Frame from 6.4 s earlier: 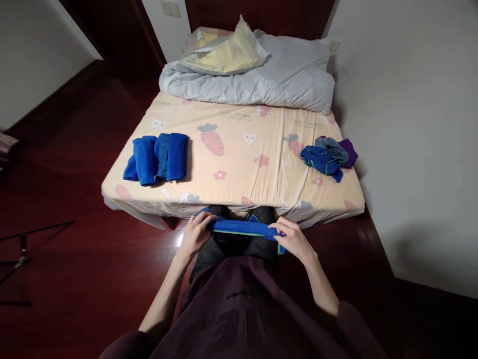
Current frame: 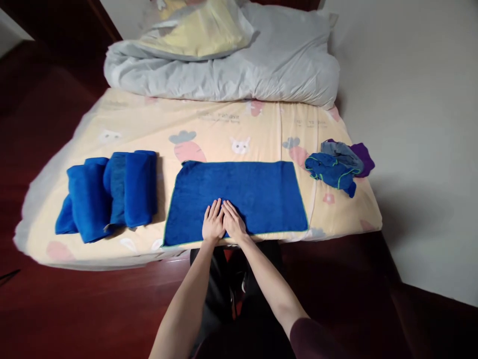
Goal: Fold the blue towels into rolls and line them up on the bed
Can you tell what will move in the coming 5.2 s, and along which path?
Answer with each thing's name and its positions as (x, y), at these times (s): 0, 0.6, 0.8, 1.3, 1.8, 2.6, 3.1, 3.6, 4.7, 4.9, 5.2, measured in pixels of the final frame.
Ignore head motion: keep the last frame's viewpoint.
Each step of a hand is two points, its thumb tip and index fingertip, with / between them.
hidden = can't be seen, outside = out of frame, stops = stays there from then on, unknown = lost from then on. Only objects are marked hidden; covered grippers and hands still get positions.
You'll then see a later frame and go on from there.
blue towel with green trim: (236, 197) (236, 197) (236, 197) (236, 197) (236, 197) (236, 197) (249, 196) (235, 198) stops
left hand: (226, 219)/(227, 203) (226, 216)/(227, 202) (226, 216)/(227, 202) (225, 215)/(226, 202) (255, 211)/(256, 199) (180, 198)/(182, 188) (182, 166)/(181, 166) (209, 164)/(207, 156) (198, 172)/(193, 162) stops
right hand: (226, 216)/(220, 205) (252, 213)/(245, 201) (268, 210)/(262, 199) (291, 207)/(290, 197) (290, 207)/(289, 197) (290, 207)/(289, 197) (290, 207)/(289, 196) (290, 207)/(289, 196) (273, 196)/(276, 185) (223, 188)/(223, 174) (253, 181)/(254, 170)

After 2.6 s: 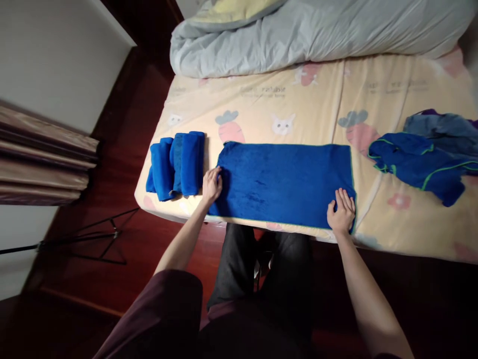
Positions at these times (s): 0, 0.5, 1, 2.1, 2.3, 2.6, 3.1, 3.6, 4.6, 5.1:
blue towel with green trim: (282, 184) (284, 183) (269, 183) stops
left hand: (219, 176)/(222, 167) (224, 146)/(223, 146) (246, 145)/(246, 137) (236, 153)/(233, 142) (236, 153)/(232, 142) (236, 152)/(233, 142) (239, 160)/(235, 149) (231, 191)/(225, 176) (245, 265)/(250, 258) (278, 270)/(278, 253)
right hand: (333, 203)/(334, 190) (333, 203)/(335, 190) (333, 203)/(335, 190) (313, 187)/(319, 174) (258, 171)/(259, 157) (291, 166)/(295, 154) (317, 167)/(323, 153) (333, 204)/(340, 187) (295, 267)/(302, 251) (294, 266)/(303, 250)

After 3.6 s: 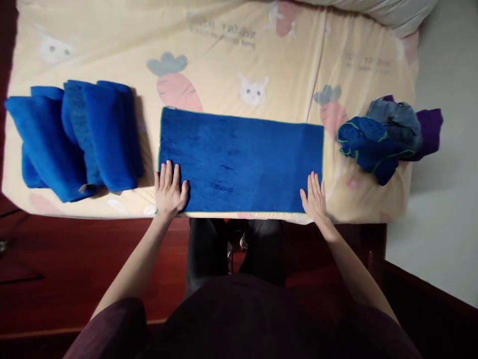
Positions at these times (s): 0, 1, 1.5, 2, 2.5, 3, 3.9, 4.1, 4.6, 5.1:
blue towel with green trim: (240, 164) (240, 164) (240, 164) (240, 164) (240, 164) (233, 169) (231, 169) (234, 170) (242, 174) (231, 183)
left hand: (189, 182)/(178, 161) (216, 258)/(221, 250) (252, 260)/(252, 242) unknown
right hand: (303, 189)/(311, 172) (268, 251)/(273, 235) (267, 251)/(274, 234) (268, 252)/(274, 234) (265, 253)/(273, 231) (248, 143)/(244, 137) (244, 111)/(243, 114) (243, 106)/(243, 105) (253, 77)/(257, 81) (427, 33)/(396, 41)

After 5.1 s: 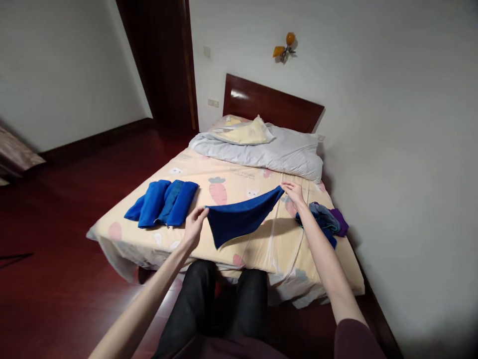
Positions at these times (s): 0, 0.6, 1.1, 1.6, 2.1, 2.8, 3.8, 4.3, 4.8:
blue towel with green trim: (243, 215) (255, 203) (254, 233) (239, 269) (250, 195) (240, 226) (238, 234) stops
left hand: (210, 209)/(208, 210) (209, 163)/(203, 163) (195, 201)/(194, 195) (195, 222)/(191, 215) (212, 179)/(209, 178) (208, 240)/(206, 235) (210, 236)/(202, 245) (215, 210)/(215, 208) (214, 203)/(215, 204)
right hand: (279, 184)/(281, 184) (318, 197)/(318, 195) (331, 244)/(332, 235) (309, 253)/(312, 247) (290, 209)/(297, 203) (264, 250)/(270, 248) (265, 246)/(267, 243) (263, 216)/(264, 218) (264, 213)/(265, 215)

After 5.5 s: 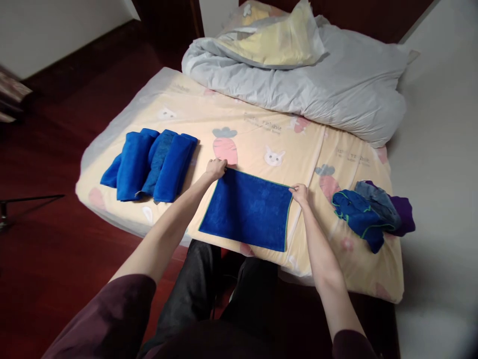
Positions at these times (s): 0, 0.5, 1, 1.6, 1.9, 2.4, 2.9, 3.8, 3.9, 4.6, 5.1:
blue towel with green trim: (248, 208) (248, 209) (248, 209) (248, 209) (248, 209) (250, 212) (247, 221) (248, 214) (249, 214) (245, 221) (244, 221)
left hand: (225, 169)/(226, 167) (235, 185)/(234, 172) (248, 217)/(248, 204) (208, 228)/(205, 212) (201, 236)/(200, 221) (203, 235)/(209, 223) (196, 240)/(201, 233) (207, 221)/(207, 220) (206, 220)/(206, 219) (200, 225)/(199, 230) (200, 224)/(200, 228)
right hand: (287, 188)/(289, 186) (279, 195)/(284, 185) (248, 218)/(250, 205) (272, 233)/(281, 221) (279, 247)/(285, 235) (282, 256)/(282, 243) (276, 263)/(276, 252) unknown

